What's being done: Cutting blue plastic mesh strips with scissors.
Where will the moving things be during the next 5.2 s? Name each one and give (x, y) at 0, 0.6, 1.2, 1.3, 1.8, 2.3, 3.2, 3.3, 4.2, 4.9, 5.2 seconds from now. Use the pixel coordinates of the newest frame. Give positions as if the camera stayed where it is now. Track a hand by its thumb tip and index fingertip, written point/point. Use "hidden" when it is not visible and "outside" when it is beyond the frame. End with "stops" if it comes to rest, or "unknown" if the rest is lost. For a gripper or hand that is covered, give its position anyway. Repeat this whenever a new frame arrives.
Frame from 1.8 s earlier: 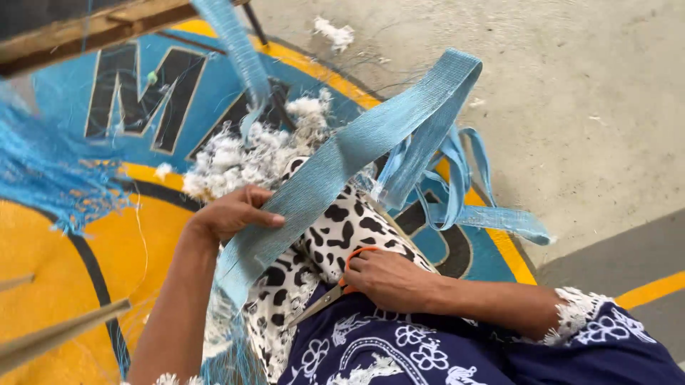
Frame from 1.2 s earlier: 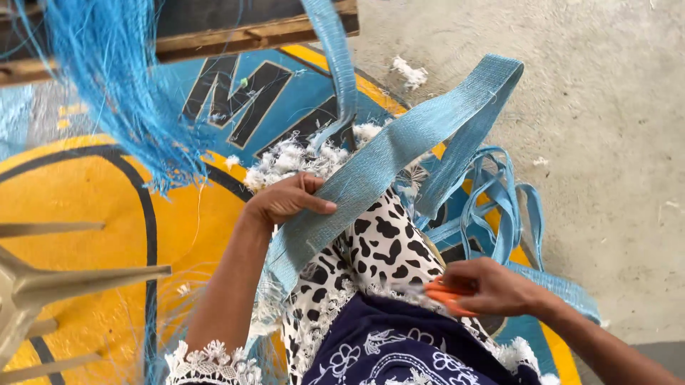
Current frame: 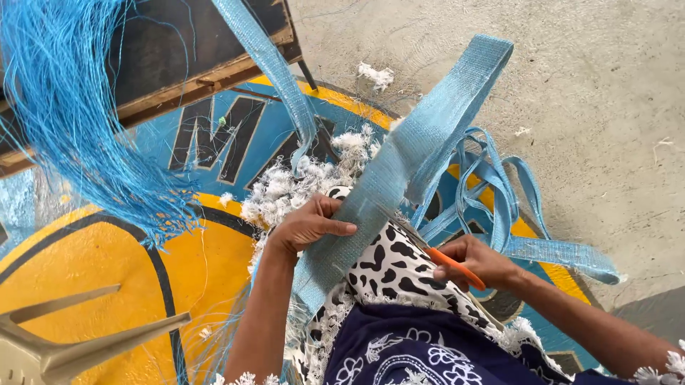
orange-handled scissors: (432, 252) (447, 254) (460, 259) (458, 261) (468, 269) (473, 276) (477, 271) (490, 268) (457, 287) (318, 339) (318, 339)
wide blue mesh strip: (351, 227) (371, 243) (377, 255) (377, 255) (383, 270) (389, 284) (388, 278) (397, 276) (360, 232) (353, 199) (334, 206)
long blue mesh strip with frayed end: (471, 75) (495, 88) (510, 93) (513, 95) (532, 133) (535, 178) (529, 208) (532, 213) (494, 241) stops
left hand: (353, 232)/(359, 222) (369, 248)/(378, 235) (379, 256)/(385, 247) (377, 254)/(382, 246) (392, 264)/(401, 256) (403, 275)/(410, 268) (409, 270)/(414, 267) (418, 271)/(421, 267) (383, 201)/(387, 183) (378, 154)/(372, 139) (352, 179)/(334, 148)
right hand: (434, 273)/(445, 278) (436, 283)/(449, 286) (440, 286)/(450, 287) (440, 291)/(455, 295) (445, 300)/(459, 303) (451, 308)/(462, 309) (445, 302)/(458, 303) (455, 299)/(448, 292) (446, 298)/(449, 289) (374, 227)/(410, 205) (356, 165)/(363, 157)

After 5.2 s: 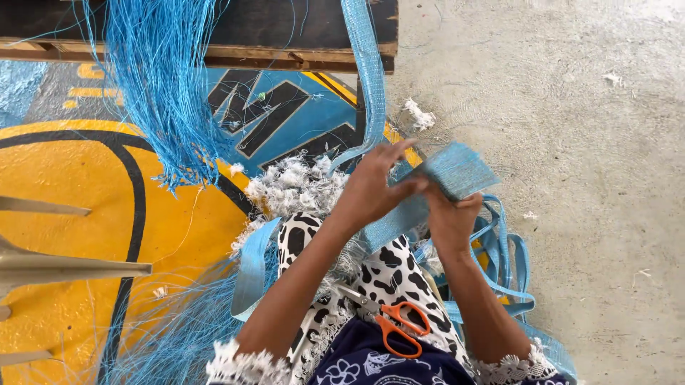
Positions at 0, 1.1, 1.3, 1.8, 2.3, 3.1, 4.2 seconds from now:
wide blue mesh strip: (412, 209) (359, 163) (359, 163) (359, 163) (359, 163) (359, 163) (382, 226)
left hand: (424, 193)/(416, 160) (306, 41)/(342, 52) (337, 60)/(376, 98) (366, 222)/(382, 218) (336, 91)/(349, 102) (349, 51)/(346, 44) (311, 313)/(305, 304)
right hand: (424, 182)/(431, 178) (328, 200)/(313, 191) (373, 92)/(360, 116) outside (375, 34)/(376, 42) (351, 133)/(348, 141) (379, 141)/(418, 95)

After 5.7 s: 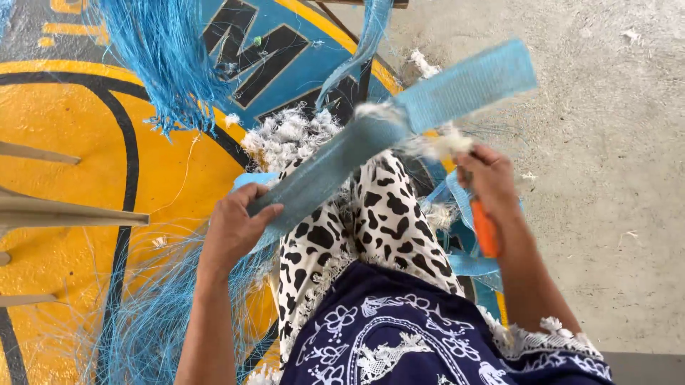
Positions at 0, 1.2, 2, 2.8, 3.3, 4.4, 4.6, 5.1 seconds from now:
orange-handled scissors: (481, 217) (555, 176) (514, 198) (529, 139) (451, 235) (425, 240) (422, 254) (415, 291)
wide blue mesh strip: (359, 144) (388, 149) (438, 135) (391, 215) (349, 199) (230, 221) (223, 220) (295, 184)
left hand: (279, 210)/(269, 199) (397, 114)/(410, 82) (437, 155)/(449, 145) (448, 181)/(445, 177) (434, 149)/(426, 150) (262, 211)/(255, 200) (288, 164)/(290, 139) (316, 168)/(325, 162)
right hand: (459, 159)/(453, 157) (506, 186)/(505, 180) (458, 208)/(453, 189) (471, 191)/(478, 173) (430, 182)/(424, 201) (403, 207)/(399, 213) (378, 265)/(384, 267) (417, 302)/(406, 278)

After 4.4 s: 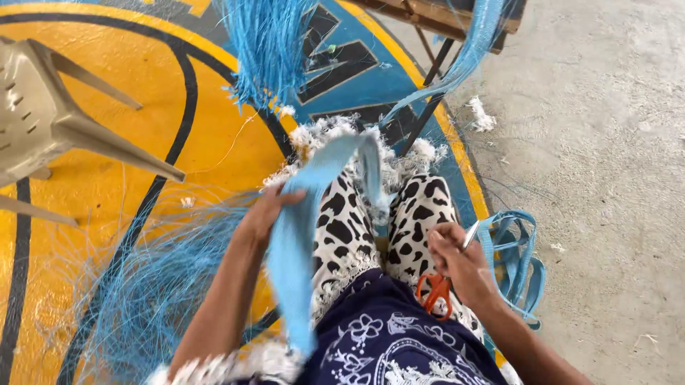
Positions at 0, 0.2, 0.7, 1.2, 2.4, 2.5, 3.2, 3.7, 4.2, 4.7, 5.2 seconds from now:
orange-handled scissors: (444, 276) (437, 289) (419, 325) (442, 345) (466, 223) (483, 257) (466, 287) stops
wide blue mesh strip: (312, 187) (347, 165) (360, 168) (368, 158) (380, 174) (370, 171) (388, 166) (390, 168) stops
left hand: (302, 195)/(297, 183) (342, 160)/(351, 138) (362, 174)/(372, 170) (362, 159)/(367, 159) (402, 233)/(400, 218) (398, 220)/(395, 208) (424, 232)/(416, 215) stops
right hand: (436, 237)/(430, 241) (395, 283)/(398, 287) (423, 332)/(417, 306) (458, 350)/(430, 321) (459, 243)/(454, 237) (493, 277)/(476, 268) (473, 308)/(472, 318) (481, 311)/(467, 316) (478, 315)/(462, 313) (474, 316)/(468, 314) (469, 321)/(466, 318)

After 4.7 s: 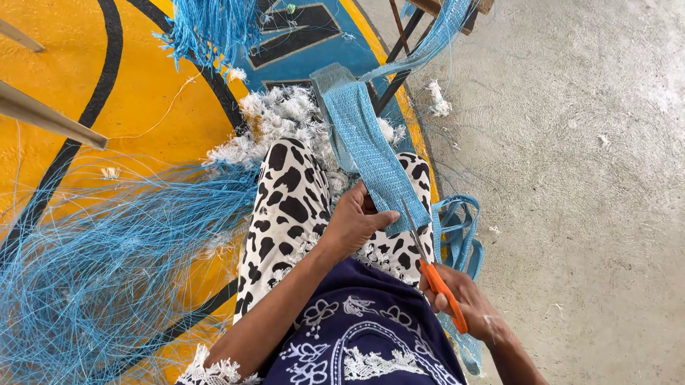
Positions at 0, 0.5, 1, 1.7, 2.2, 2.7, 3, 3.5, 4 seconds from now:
orange-handled scissors: (427, 268) (425, 270) (420, 274) (415, 273) (406, 278) (413, 282) (411, 283) (413, 281) (417, 282)
wide blue mesh strip: (365, 148) (365, 149) (375, 151) (380, 155) (379, 164) (375, 166) (373, 167) (378, 170) (384, 173)
left hand: (397, 216)/(392, 197) (395, 217)/(391, 196) (396, 220)/(394, 197) (397, 229)/(397, 207) (393, 239)/(394, 216) (377, 214)/(377, 199) (376, 212)/(376, 201) (383, 217)/(383, 204) (386, 222)/(387, 210)
right hand: (440, 298)/(428, 295) (433, 302)/(426, 299) (429, 302)/(420, 302) (416, 298)/(412, 301) (407, 299)/(408, 309) (423, 302)/(406, 309) (417, 304)/(409, 310) (421, 301)/(409, 309) (425, 299)/(410, 307)

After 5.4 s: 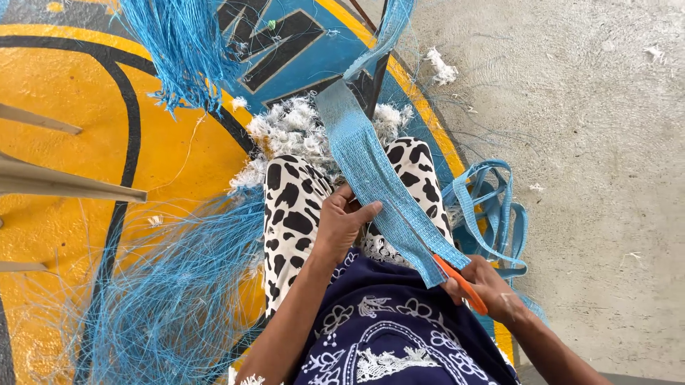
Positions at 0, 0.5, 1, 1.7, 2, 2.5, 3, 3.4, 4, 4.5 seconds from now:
orange-handled scissors: (441, 263) (449, 264) (449, 257) (461, 280) (504, 299) (479, 287) (464, 277) (444, 276) (432, 273) (435, 275)
wide blue mesh strip: (372, 180) (370, 182) (373, 180) (365, 178) (368, 178) (375, 179) (382, 186) (380, 188) (380, 197) (382, 199)
left hand: (378, 205)/(376, 191) (381, 210)/(379, 193) (386, 215)/(385, 199) (378, 211)/(379, 193) (381, 211)/(381, 197) (386, 215)/(386, 200) (393, 220)/(393, 205) (388, 222)/(389, 208) (390, 228)/(388, 217) (391, 230)/(391, 215)
right hand: (449, 279)/(461, 278) (455, 285)/(476, 295) (460, 276)/(470, 268) (479, 302)/(472, 305) (532, 323)/(524, 330) (495, 309)/(501, 321) (477, 297)/(478, 308) (451, 290)/(451, 305) (450, 293)/(434, 302) (450, 300)/(434, 295)

